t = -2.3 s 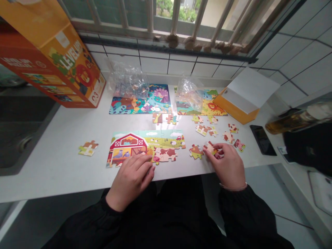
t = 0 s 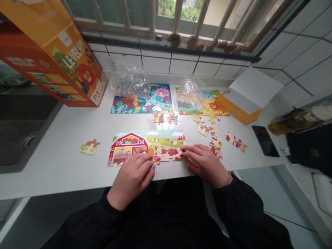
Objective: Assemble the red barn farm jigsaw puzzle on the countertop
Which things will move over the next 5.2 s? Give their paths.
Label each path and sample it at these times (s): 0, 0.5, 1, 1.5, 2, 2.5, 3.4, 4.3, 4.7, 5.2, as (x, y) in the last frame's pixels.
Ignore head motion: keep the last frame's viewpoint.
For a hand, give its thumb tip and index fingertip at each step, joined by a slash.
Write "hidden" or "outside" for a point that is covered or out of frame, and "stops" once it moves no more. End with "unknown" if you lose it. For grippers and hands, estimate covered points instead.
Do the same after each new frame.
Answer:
partly assembled red barn puzzle: (146, 145) (146, 145) (146, 145) (154, 141) (157, 143) stops
cow-spotted puzzle piece: (183, 150) (180, 152) (181, 151) (187, 146) (191, 145) stops
brown and green puzzle piece: (197, 151) (197, 151) (197, 151) (201, 151) (204, 152) (204, 155) stops
pink and brown spotted puzzle piece: (216, 144) (216, 144) (216, 144) (216, 144) (216, 144) (216, 144) (216, 144) (206, 143) (199, 141) (200, 142)
left hand: (152, 167)/(154, 166) (152, 168)/(154, 166) (152, 168)/(155, 165) (151, 168)/(155, 163) (150, 180)/(145, 189) (151, 178)/(145, 188) (151, 175)/(145, 185) stops
right hand: (187, 159)/(181, 156) (185, 164)/(174, 153) (185, 169)/(174, 157) (190, 160)/(182, 149) (202, 154)/(205, 149) (202, 158)/(204, 152) (218, 151)/(225, 145) (207, 148)/(210, 145) (202, 146)/(202, 143) (212, 120)/(220, 117)

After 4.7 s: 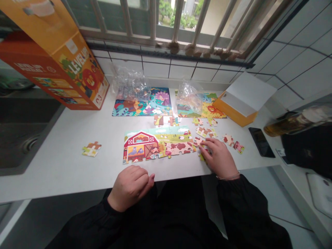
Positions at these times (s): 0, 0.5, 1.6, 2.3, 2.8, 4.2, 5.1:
green puzzle piece with chicken: (212, 122) (214, 124) (131, 169) (133, 168) (133, 169) (131, 170) (129, 171)
left hand: (152, 176)/(147, 186) (152, 176)/(147, 186) (129, 181)/(130, 179) (131, 180)/(134, 176) (130, 181)/(133, 176) (128, 180)/(131, 168) (95, 155)/(84, 153)
right hand: (201, 148)/(201, 144) (210, 122)/(218, 119) (135, 175)/(132, 162) (145, 180)/(138, 171) (145, 184)/(137, 174) (144, 187)/(138, 174) (143, 187)/(141, 173)

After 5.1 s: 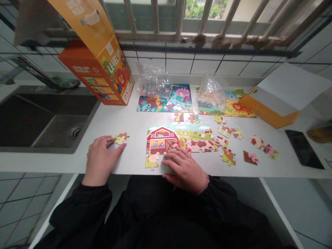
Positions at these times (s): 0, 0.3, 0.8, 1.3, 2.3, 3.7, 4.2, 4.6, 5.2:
brown and green puzzle piece: (228, 157) (228, 157) (228, 157) (228, 157) (228, 157) (228, 157) (228, 157) (229, 155) (212, 163)
puzzle piece with white fence: (121, 138) (123, 139) (166, 158) (168, 159) (240, 142) stops
left hand: (123, 143)/(115, 141) (126, 142)/(118, 146) (170, 163)/(156, 160) (154, 161)/(154, 156) (155, 165)/(160, 153) (155, 163)/(158, 154) (155, 162)/(157, 154) (155, 162)/(157, 154) (151, 161)/(154, 153)
right hand: (164, 176)/(162, 164) (165, 174)/(162, 164) (171, 166)/(169, 157) (172, 168)/(172, 158) (242, 150)/(244, 146) (243, 138)/(241, 134) (239, 137)/(233, 130) (232, 162)/(235, 152) (218, 168)/(217, 158)

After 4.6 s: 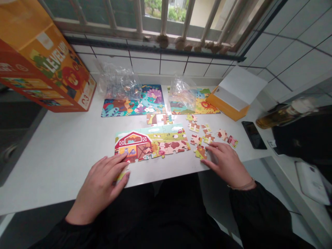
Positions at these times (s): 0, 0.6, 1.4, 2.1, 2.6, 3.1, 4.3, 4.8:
brown and green puzzle piece: (201, 152) (186, 163) (133, 171) (133, 171) stops
left hand: (127, 175)/(129, 165) (121, 175)/(123, 166) (123, 180)/(129, 173) (122, 180)/(131, 172) (123, 179)/(131, 172) (123, 178)/(129, 172) (131, 177)/(130, 164) (130, 176)/(132, 162)
right hand: (204, 159)/(206, 148) (191, 167)/(189, 158) (139, 176)/(136, 165) (140, 175)/(138, 169) (141, 173)/(138, 168) (140, 174)/(137, 168) (196, 144)/(198, 137) (194, 145)/(197, 139)

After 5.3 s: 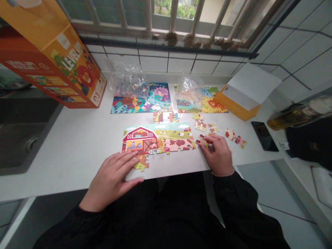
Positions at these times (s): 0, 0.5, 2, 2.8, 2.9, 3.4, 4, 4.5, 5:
teal and brown farmer puzzle piece: (173, 117) (173, 117) (153, 155) (151, 160) (151, 160) (158, 161) stops
brown and yellow-green puzzle piece: (158, 117) (158, 117) (158, 117) (158, 117) (158, 117) (158, 117) (158, 117) (156, 117) (151, 120)
left hand: (139, 178)/(142, 158) (138, 175)/(141, 158) (134, 172)/(140, 160) (135, 171)/(140, 159) (135, 171)/(140, 160) (150, 174)/(156, 164) (153, 177)/(157, 163) stops
right hand: (202, 143)/(204, 139) (198, 140)/(197, 136) (159, 166)/(153, 163) (159, 167)/(153, 164) (158, 167)/(152, 164) (159, 177)/(170, 181) (157, 171)/(166, 176) (152, 120)/(161, 113) (153, 121)/(152, 110)

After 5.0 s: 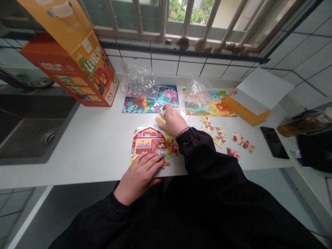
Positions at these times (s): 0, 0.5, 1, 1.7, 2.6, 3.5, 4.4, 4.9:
brown and yellow-green puzzle piece: (161, 120) (177, 157) (176, 158) (175, 161) (180, 158) (179, 159) (182, 162) (185, 167)
right hand: (162, 121)/(162, 111) (180, 164)/(178, 153) (178, 164)/(176, 156) (177, 166)/(175, 159) (182, 161)/(180, 157) (181, 156)/(182, 152) (186, 164)/(189, 161) (187, 174)/(185, 171)

